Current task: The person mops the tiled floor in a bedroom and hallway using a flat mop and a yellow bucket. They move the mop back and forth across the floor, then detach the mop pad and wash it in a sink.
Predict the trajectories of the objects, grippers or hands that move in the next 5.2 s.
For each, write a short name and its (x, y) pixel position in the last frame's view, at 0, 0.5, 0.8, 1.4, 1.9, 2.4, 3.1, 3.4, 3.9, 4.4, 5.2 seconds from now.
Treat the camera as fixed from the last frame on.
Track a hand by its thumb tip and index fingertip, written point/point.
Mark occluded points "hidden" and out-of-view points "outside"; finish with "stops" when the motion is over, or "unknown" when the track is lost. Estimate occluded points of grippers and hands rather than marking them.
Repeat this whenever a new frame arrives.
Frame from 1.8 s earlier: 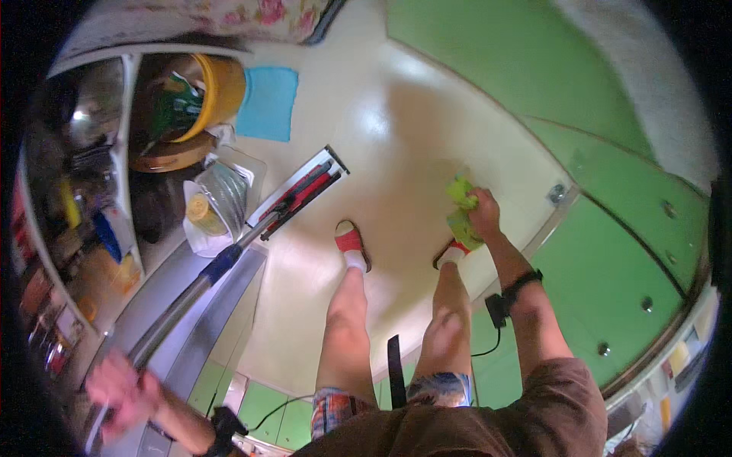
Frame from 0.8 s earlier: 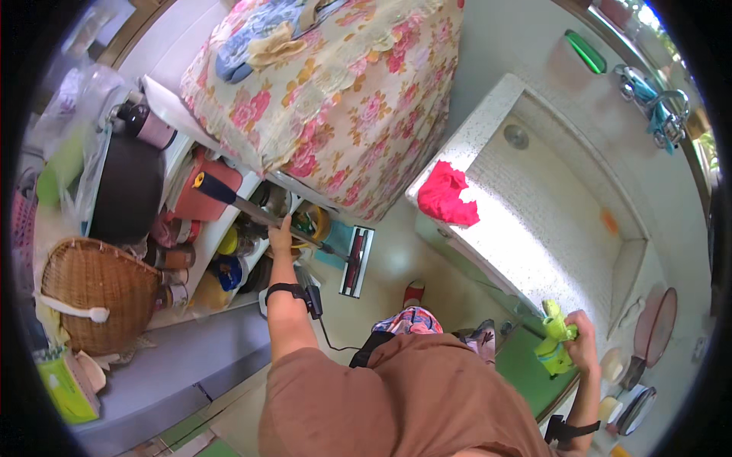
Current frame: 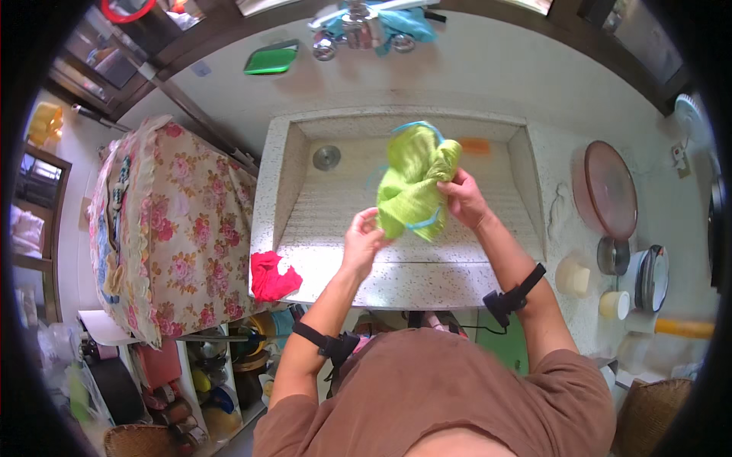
green mop pad: (416, 183) (405, 216) (419, 208) (425, 164) (394, 209) (385, 210) (385, 205) (389, 206) (388, 213) (388, 213) (392, 218)
left hand: (384, 229)/(380, 212) (389, 271)/(391, 253) (386, 248)/(388, 238) (347, 147)/(351, 143) (324, 246)/(326, 243) (359, 263)/(355, 246) (357, 263)/(355, 248) (356, 264)/(354, 248) (355, 263)/(353, 247) (354, 263)/(354, 247) (344, 259)/(347, 248)
right hand: (438, 188)/(434, 169) (430, 247)/(432, 234) (451, 226)/(454, 216) (506, 180)/(500, 171) (479, 234)/(468, 229) (399, 197)/(403, 196) (445, 178)/(445, 179) (458, 171)/(457, 172) (404, 194)/(408, 193) (422, 198)/(423, 199) (653, 216)/(651, 219)

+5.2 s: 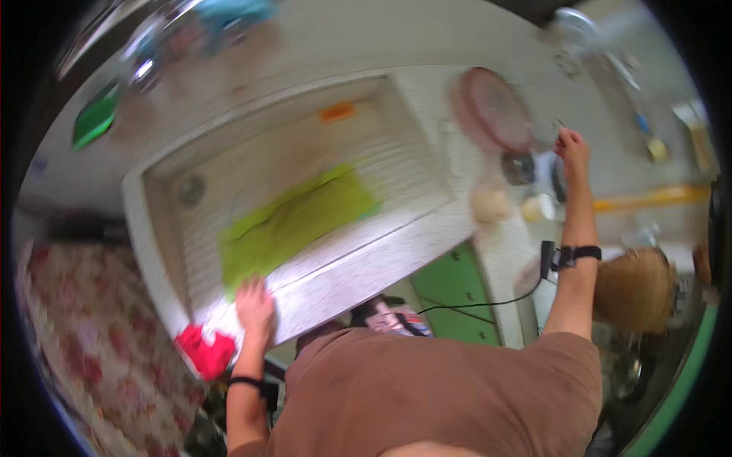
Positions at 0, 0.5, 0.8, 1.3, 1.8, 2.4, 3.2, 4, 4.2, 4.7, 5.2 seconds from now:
green mop pad: (295, 224) (295, 224) (295, 224) (295, 224) (272, 229) (264, 185) (256, 163) (274, 203) (277, 213) (257, 209) (246, 215)
orange scrub brush: (336, 112) (336, 112) (336, 112) (336, 112) (336, 112) (336, 112) (336, 112) (336, 112) (336, 112) (318, 119) (261, 214)
left hand: (265, 294)/(261, 281) (232, 316)/(224, 305) (235, 335)/(226, 318) (212, 295)/(202, 281) (267, 263)/(254, 241) (252, 207)/(237, 192) (254, 199)/(247, 182) (232, 278)/(234, 259) (257, 300)/(246, 283) (255, 307)/(250, 290) (260, 296)/(249, 279)
right hand: (558, 128)/(556, 131) (583, 177)/(580, 179) (574, 175)/(573, 175) (550, 123)/(551, 113) (304, 245)/(299, 221) (285, 189)/(281, 170) (302, 171)/(298, 161) (352, 198)/(344, 193) (347, 172)/(341, 164) (324, 129)/(323, 123) (281, 222)/(269, 204)

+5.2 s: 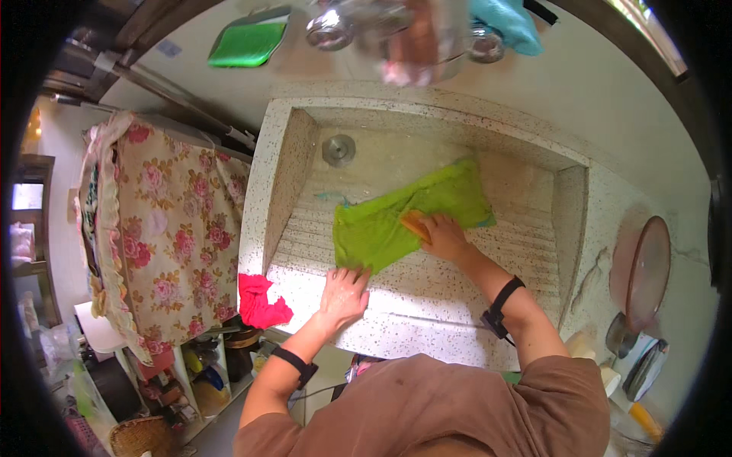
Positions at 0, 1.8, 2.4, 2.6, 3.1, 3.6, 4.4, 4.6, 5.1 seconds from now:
green mop pad: (403, 217) (381, 230) (390, 240) (390, 240) (382, 248) (383, 248) (390, 248) (401, 251) (399, 256)
orange scrub brush: (416, 225) (472, 181) (475, 251) (386, 251) (407, 257) (462, 214) (467, 234) (484, 237) (440, 275)
left hand: (366, 292)/(368, 271) (341, 305)/(342, 291) (374, 296)/(370, 275) (388, 306)/(383, 278) (376, 313)/(372, 290) (372, 313)/(370, 292) (458, 284)/(457, 261) (463, 309)/(463, 278) (444, 334)/(444, 301)
right hand: (426, 237)/(426, 214) (470, 186)/(469, 176) (472, 249)/(473, 238) (402, 254)/(406, 244) (430, 231)/(437, 228) (451, 223)/(461, 222) (467, 239)/(473, 223) (473, 253)/(477, 241) (442, 269)/(442, 260)

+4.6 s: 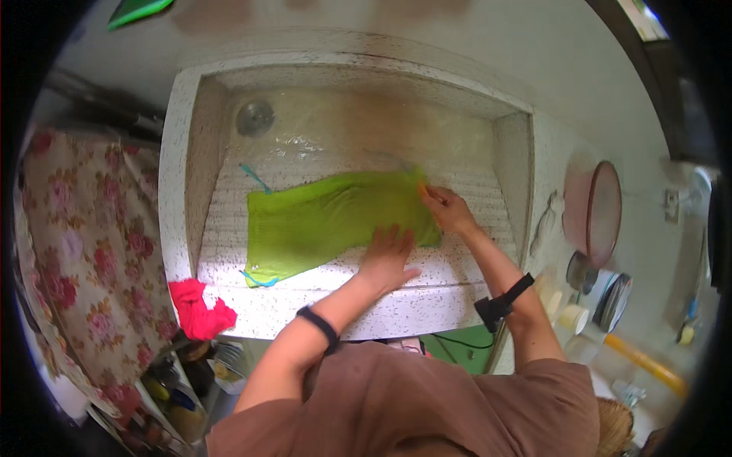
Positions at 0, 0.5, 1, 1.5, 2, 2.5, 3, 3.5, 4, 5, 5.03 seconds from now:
green mop pad: (341, 219) (339, 225) (339, 224) (321, 209) (327, 212) (330, 211) (333, 214) (336, 210) (343, 214) (346, 206) (343, 204)
orange scrub brush: (427, 192) (387, 239) (465, 144) (428, 139) (410, 219) (400, 212) (351, 191) (399, 139) (312, 191) (317, 125) (354, 110)
left hand: (418, 269)/(411, 237) (405, 299)/(397, 265) (309, 229)/(298, 213) (404, 233)/(393, 205) (448, 267)/(432, 234) (456, 265)/(436, 228) (460, 266)/(437, 226) (460, 262)/(437, 222) (468, 264)/(443, 227) (468, 265)/(450, 223) (465, 262)/(447, 220)
right hand: (417, 210)/(418, 197) (389, 231)/(386, 221) (449, 146)/(451, 137) (422, 149)/(419, 145) (396, 216)/(380, 205) (367, 200)/(362, 192) (355, 195)/(358, 188) (400, 144)/(402, 137) (340, 213)/(329, 203) (320, 153)/(312, 148) (344, 133)/(338, 127)

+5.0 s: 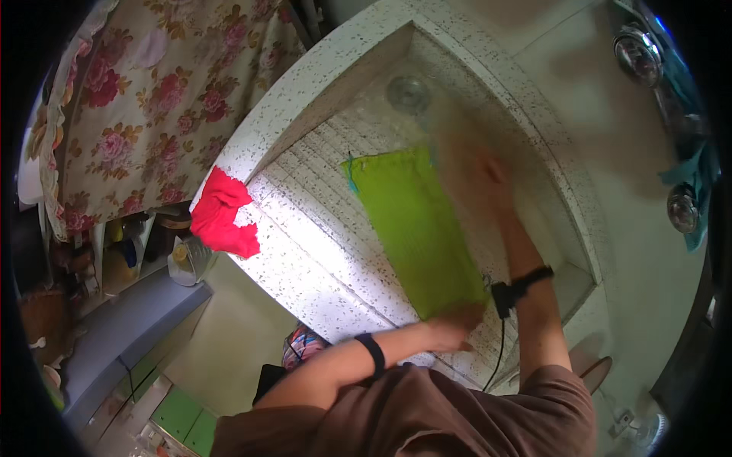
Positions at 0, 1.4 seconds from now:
green mop pad: (416, 228) (429, 253)
orange scrub brush: (487, 167) (406, 130)
right hand: (465, 176)/(464, 166) (413, 146)/(413, 132)

